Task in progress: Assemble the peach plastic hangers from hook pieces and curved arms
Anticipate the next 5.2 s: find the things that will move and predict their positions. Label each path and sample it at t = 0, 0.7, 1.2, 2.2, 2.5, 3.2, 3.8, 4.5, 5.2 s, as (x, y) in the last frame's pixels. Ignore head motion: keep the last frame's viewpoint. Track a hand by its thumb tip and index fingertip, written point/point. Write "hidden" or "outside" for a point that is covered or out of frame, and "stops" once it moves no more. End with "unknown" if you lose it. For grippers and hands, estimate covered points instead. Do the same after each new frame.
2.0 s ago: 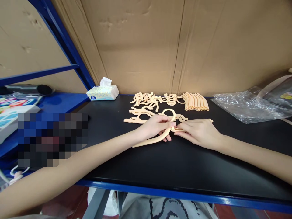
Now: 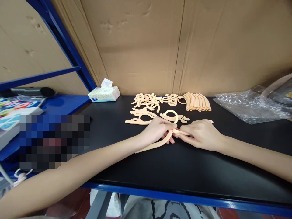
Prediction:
peach hanger body with hook: (171, 131) (174, 128) (174, 123) (177, 122) (181, 126) (185, 131) (188, 132) (188, 129) (192, 130)
peach curved hanger arm: (183, 133) (186, 129) (187, 125) (171, 110) (171, 116) (171, 120) (172, 120) (188, 124) (190, 124)
small peach hanger end piece: (183, 119) (183, 119) (183, 119) (183, 119) (183, 119) (183, 119) (183, 119) (183, 119) (173, 114)
left hand: (177, 127)/(179, 134) (179, 128)/(179, 136) (177, 131)/(173, 130) (178, 133)/(176, 126) (182, 139)/(178, 135) (183, 140)/(181, 135) (184, 140)/(181, 135) (182, 136)/(183, 128) (183, 138)/(186, 133)
right hand: (177, 134)/(184, 136) (180, 130)/(190, 135) (180, 126)/(184, 128) (181, 122)/(178, 116) (180, 124)/(178, 121) (181, 123)/(177, 124) (185, 122)/(180, 126) (189, 116)/(187, 117) (184, 115)/(186, 116)

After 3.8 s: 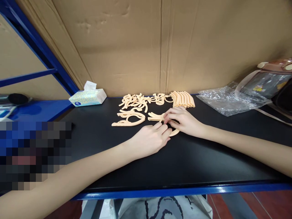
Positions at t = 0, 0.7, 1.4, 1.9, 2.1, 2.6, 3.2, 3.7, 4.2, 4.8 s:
peach hanger body with hook: (172, 130) (173, 127) (176, 127) (173, 128) (172, 132) (169, 131) (164, 129) (169, 121) (175, 115) (176, 116)
peach curved hanger arm: (158, 120) (172, 122) (174, 122) (166, 123) (163, 124) (166, 124) (168, 124) (169, 123) (167, 125) (168, 127)
small peach hanger end piece: (156, 116) (156, 116) (158, 114) (166, 116) (164, 119) (161, 125) (160, 123) (159, 121) (161, 123) (160, 125)
small peach hanger end piece: hidden (166, 114) (165, 112) (161, 112) stops
left hand: (169, 138)/(167, 133) (167, 134)/(168, 126) (168, 136)/(171, 131) (166, 126)/(169, 113) (167, 127)/(167, 120) (167, 127)/(164, 125) (162, 124)/(155, 131) (162, 124)/(155, 129) (166, 126)/(158, 131) (166, 130)/(152, 128)
right hand: (170, 121)/(165, 125) (174, 114)/(172, 115) (169, 114)/(171, 115) (173, 119)/(166, 117) (170, 126)/(163, 123) (170, 126)/(168, 124) (167, 134)/(167, 131) (169, 125)/(169, 124) (169, 127)/(168, 126) (170, 128)/(169, 127)

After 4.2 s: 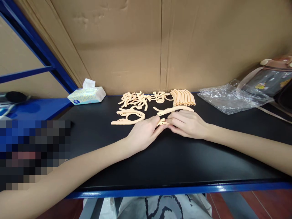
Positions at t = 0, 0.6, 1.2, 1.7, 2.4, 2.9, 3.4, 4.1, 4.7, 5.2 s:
peach hanger body with hook: (175, 113) (177, 114) (178, 114) (177, 114) (177, 115) (183, 127) (182, 124) (181, 118) (174, 116) (173, 124)
peach curved hanger arm: (167, 123) (169, 125) (170, 126) (172, 127) (169, 131) (176, 139) (173, 133) (178, 123) (177, 123) (173, 130)
small peach hanger end piece: (161, 122) (160, 124) (161, 127) (161, 128) (149, 123) (141, 119) (171, 123) hidden hidden hidden
left hand: (166, 125)/(158, 129) (166, 129)/(152, 126) (166, 128)/(152, 128) (166, 130)/(155, 127) (159, 133)/(157, 134) (157, 148)/(157, 146) (162, 126)/(169, 121) (163, 132)/(173, 128) (158, 128)/(173, 125) (165, 128)/(162, 125)
right hand: (169, 125)/(169, 125) (170, 126)/(170, 125) (171, 126)/(171, 126) (171, 127)/(173, 127) (169, 131)/(173, 130) (169, 122)/(176, 120) (173, 113)/(180, 118) (175, 108)/(173, 107) (172, 112)/(169, 110) (171, 117)/(166, 116)

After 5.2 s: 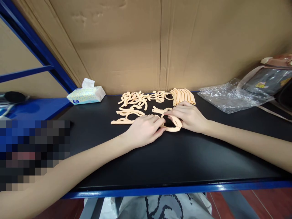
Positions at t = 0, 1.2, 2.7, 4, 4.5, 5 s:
peach hanger body with hook: (172, 123) (160, 131) (159, 131) (156, 127) (156, 128) (158, 130)
small peach hanger end piece: (162, 109) (162, 109) (167, 113) (174, 112) (170, 117) (166, 116)
left hand: (164, 127)/(162, 124) (157, 122)/(159, 124) (153, 121)/(158, 126) (150, 117)/(156, 118) (158, 115)/(159, 115) (162, 119)/(163, 114)
right hand: (171, 117)/(166, 115) (170, 138)/(170, 130) (170, 113)/(168, 112) (172, 112)/(171, 112) (172, 118)/(173, 120) (166, 123)/(169, 115)

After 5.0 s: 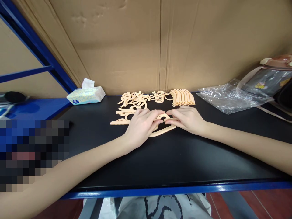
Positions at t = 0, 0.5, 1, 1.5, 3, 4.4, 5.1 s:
peach hanger body with hook: (157, 131) (157, 131) (159, 131) (162, 126) (161, 120) stops
small peach hanger end piece: (165, 116) (168, 120) (173, 112) (171, 112) (166, 113) (169, 116) (167, 118)
left hand: (161, 119)/(162, 114) (161, 120)/(163, 118) (170, 140)/(172, 119) (164, 130)/(164, 130) (162, 123)/(158, 125) stops
right hand: (166, 124)/(168, 116) (168, 120)/(168, 119) (174, 113)/(174, 113) (171, 114)/(172, 117) (169, 116)/(165, 116) (166, 121)/(169, 120) (166, 121)/(169, 123)

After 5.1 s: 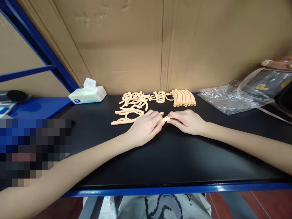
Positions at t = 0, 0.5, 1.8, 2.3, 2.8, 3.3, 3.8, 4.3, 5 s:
small peach hanger end piece: (169, 118) (169, 117) (169, 118) (168, 120) (168, 122) (168, 121) (172, 122) (175, 124) (173, 123)
right hand: (168, 121)/(171, 123) (167, 120)/(171, 121) (166, 120)/(176, 123) (168, 121)/(175, 125) (169, 124)/(175, 124) (168, 123)/(175, 122) (168, 124)/(175, 122) (169, 129)/(177, 126) (169, 124)/(175, 123)

